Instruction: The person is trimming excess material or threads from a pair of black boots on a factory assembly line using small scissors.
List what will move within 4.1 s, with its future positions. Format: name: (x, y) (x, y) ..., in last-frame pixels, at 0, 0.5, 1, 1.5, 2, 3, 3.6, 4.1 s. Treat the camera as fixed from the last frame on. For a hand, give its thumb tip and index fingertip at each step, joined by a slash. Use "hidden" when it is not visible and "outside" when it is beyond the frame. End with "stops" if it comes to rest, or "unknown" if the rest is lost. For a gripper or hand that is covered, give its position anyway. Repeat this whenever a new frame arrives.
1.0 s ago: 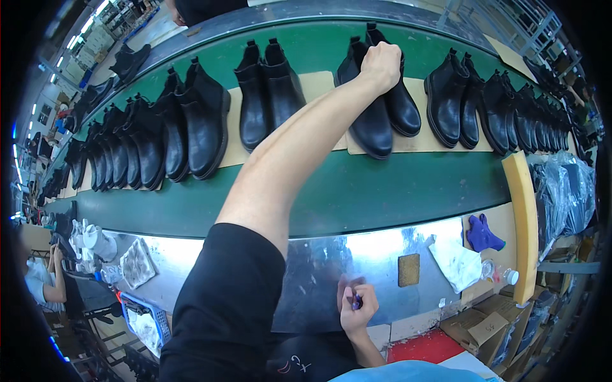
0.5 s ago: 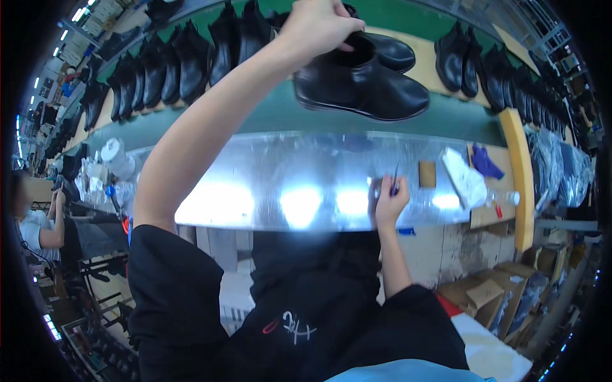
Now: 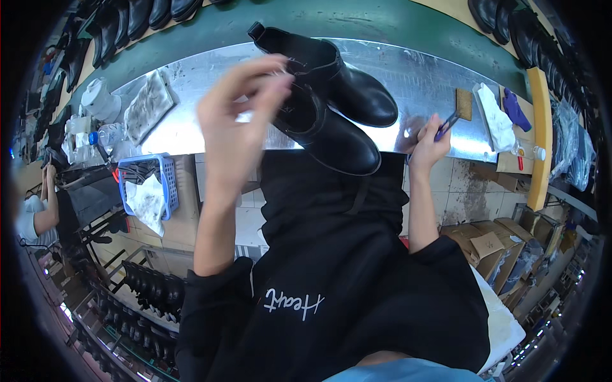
black ankle boot: (325, 132) (322, 120) (382, 118) (376, 121) (383, 127) (392, 133) (403, 144) (415, 146)
black ankle boot: (335, 78) (331, 76) (334, 83) (337, 99) stops
purple-handled thread snips: (446, 127) (397, 160) (429, 97) (427, 119) (431, 122) (444, 133) (460, 138) (471, 147)
left hand: (271, 75)/(274, 66) (259, 33)/(285, 46) (313, 145)/(308, 132) (353, 181)/(337, 145) (366, 180)/(355, 140) (369, 171)/(360, 160) (344, 166)/(356, 158) (387, 144)/(379, 136)
right hand: (437, 117)/(430, 128) (379, 155)/(383, 172) (409, 90)/(404, 99) (407, 115)/(409, 130) (412, 117)/(409, 128) (414, 123)/(423, 131) (422, 120)/(436, 144) (435, 132)/(447, 157)

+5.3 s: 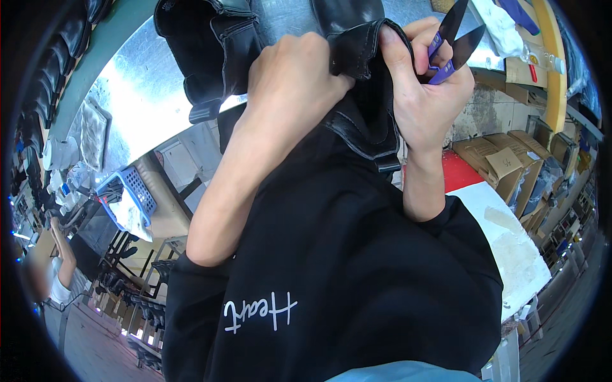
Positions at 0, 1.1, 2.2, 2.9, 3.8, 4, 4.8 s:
black ankle boot: (361, 67) (359, 70) (357, 79) (346, 77) (344, 44) (337, 21) (319, 7)
purple-handled thread snips: (451, 46) (448, 54) (428, 53) (405, 49) (441, 24) (446, 7) (461, 47)
left hand: (336, 72)/(317, 67) (322, 72)/(324, 99) (332, 75)/(322, 62) (320, 71)/(309, 66) (288, 114)/(291, 131) (290, 121)/(288, 115) (332, 91)/(295, 36)
right hand: (385, 33)/(420, 68) (380, 39)/(415, 74) (390, 30)/(420, 68) (375, 33)/(405, 58) (376, 5)/(407, 34) outside/(410, 12) (401, 36)/(408, 44)

